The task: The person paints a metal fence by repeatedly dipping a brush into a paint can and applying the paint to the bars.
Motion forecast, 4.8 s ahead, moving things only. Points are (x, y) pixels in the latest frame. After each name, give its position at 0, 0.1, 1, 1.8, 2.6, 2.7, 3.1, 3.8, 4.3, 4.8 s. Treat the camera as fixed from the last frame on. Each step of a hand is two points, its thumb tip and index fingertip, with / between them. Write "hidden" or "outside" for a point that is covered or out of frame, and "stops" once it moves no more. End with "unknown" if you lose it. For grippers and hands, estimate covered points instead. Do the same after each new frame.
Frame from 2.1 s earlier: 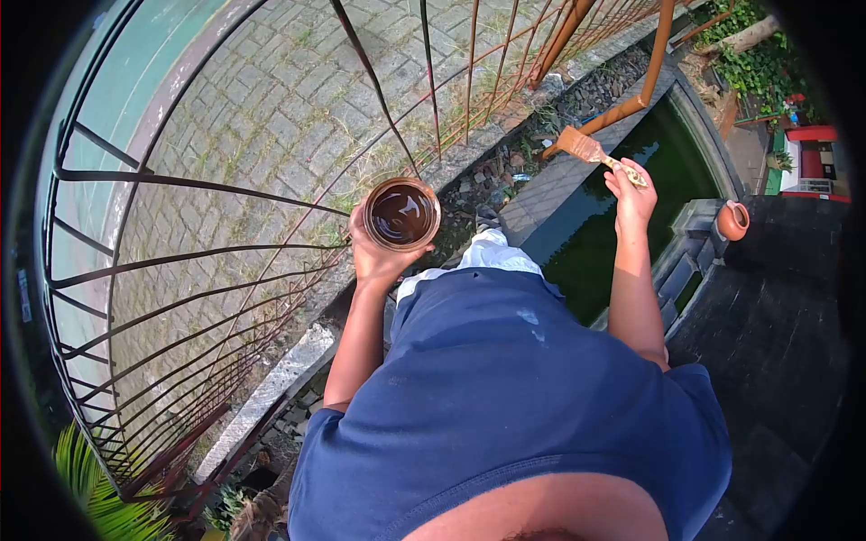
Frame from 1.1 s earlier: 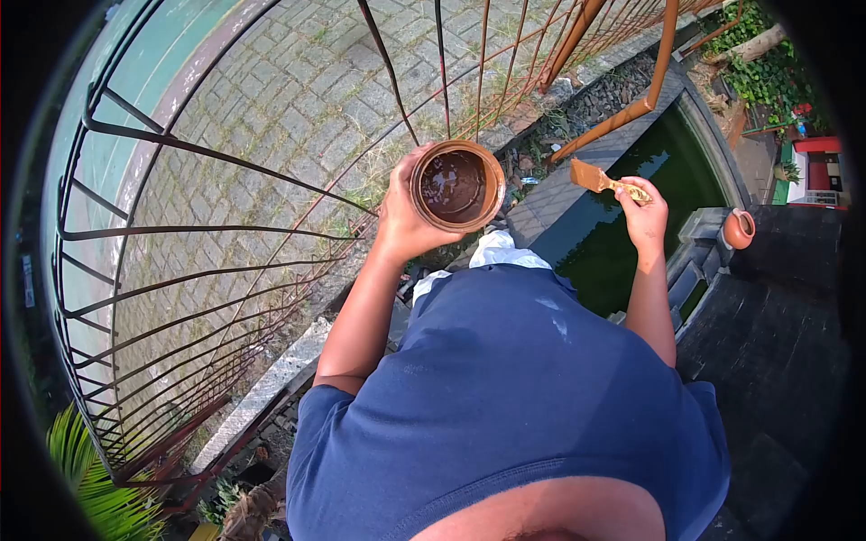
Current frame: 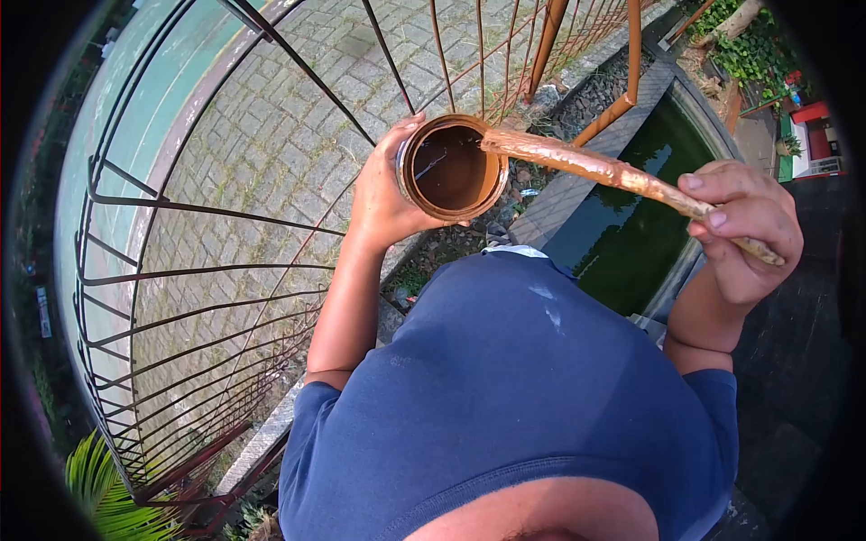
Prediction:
open can of brown paint: (452, 168) (454, 173) (437, 191) (441, 195) (432, 187) (433, 188) (426, 175) (377, 226) (377, 242) (408, 208)
paint-stained flat paintbrush: (616, 173) (538, 194) (454, 195) (442, 204) (447, 180) (461, 180) (480, 165) (423, 222) (449, 218) (501, 195)
left hand: (466, 217)/(414, 124) (466, 221)/(417, 130) (450, 230)/(401, 146) (456, 237)/(403, 154) (447, 229)/(393, 152) (445, 228)/(394, 150) (441, 216)/(384, 145) (405, 252)/(342, 206) (399, 267)/(346, 222) (429, 240)/(375, 185)
right hand: (686, 230)/(706, 222) (599, 242)/(604, 233) (490, 203)/(464, 204) (472, 205)/(456, 207) (484, 189)/(460, 182) (501, 189)/(476, 177) (515, 169)/(510, 152) (437, 217)/(442, 198) (468, 196)/(483, 195) (533, 193)/(537, 179)

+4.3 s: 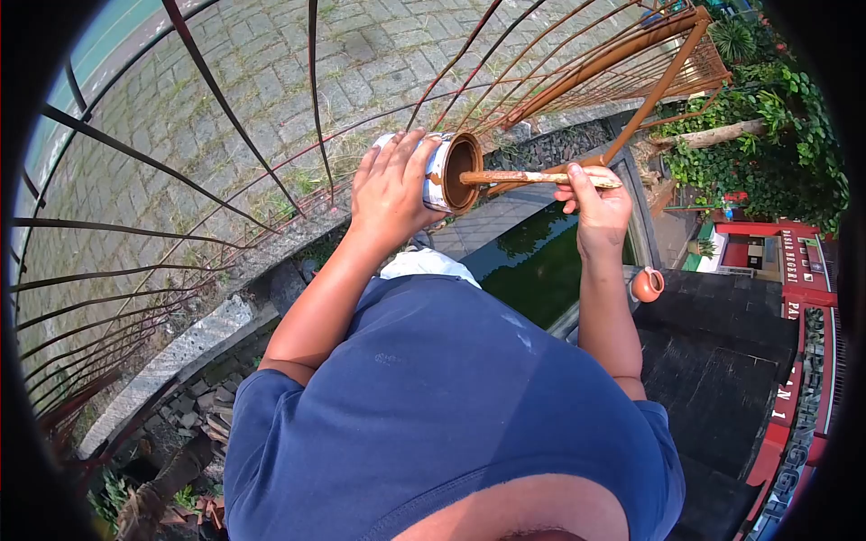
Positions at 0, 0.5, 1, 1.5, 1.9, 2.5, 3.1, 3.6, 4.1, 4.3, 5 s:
open can of brown paint: (441, 172) (485, 156) (528, 150) (519, 158) (446, 200) (379, 241) (376, 250) (396, 235) (399, 240) stops
paint-stained flat paintbrush: (534, 177) (568, 180) (581, 180) (577, 185) (501, 199) (441, 165) (446, 171) (453, 162) (447, 155) (464, 149) (431, 178)
left hand: (438, 207)/(432, 137) (478, 193)/(478, 120) (518, 185)/(517, 118) (521, 193)/(499, 127) (452, 236)/(435, 170) (382, 274)/(372, 211) (383, 250)/(355, 223) (395, 272)/(395, 204) (397, 272)/(400, 210) (397, 277)/(393, 215) (407, 275)/(398, 220)
right hand: (567, 167)/(572, 172) (591, 189)/(601, 180) (606, 206)/(608, 202) (601, 199)/(601, 193) (517, 212)/(517, 209) (456, 180)/(456, 179) (452, 172)/(453, 171) (454, 163)/(456, 162) (459, 166)/(458, 165) (464, 160)/(466, 158) (440, 186)/(439, 185)

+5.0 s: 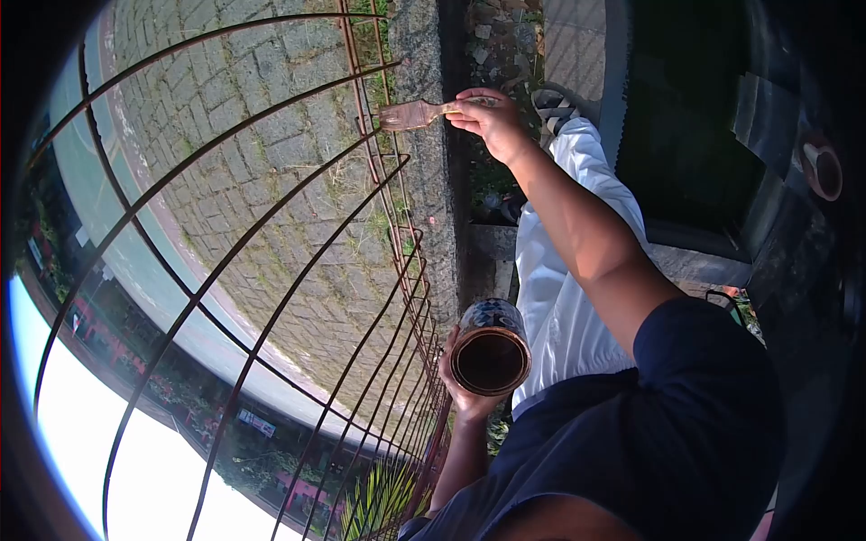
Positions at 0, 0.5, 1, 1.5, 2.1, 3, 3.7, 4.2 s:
open can of brown paint: (490, 353) (495, 339) (495, 335) (497, 338) (504, 335) (505, 341) (503, 345) (498, 349)
paint-stained flat paintbrush: (433, 111) (453, 105) (384, 108) (376, 98) (373, 91) (424, 112) (407, 164) (411, 150)
left hand: (530, 378)/(456, 336) (534, 368)/(456, 328) (529, 359)/(453, 326) (532, 357)/(453, 332) (539, 354)/(462, 326) (537, 358)/(462, 333) (532, 362)/(466, 337) (529, 367)/(464, 342)
right hand: (455, 100)/(455, 94) (459, 96)/(459, 92) (390, 111)/(381, 107) (386, 104)/(376, 97) (387, 115)/(375, 109) (432, 111)/(429, 102) (423, 168)/(417, 163) (424, 173)/(411, 173)

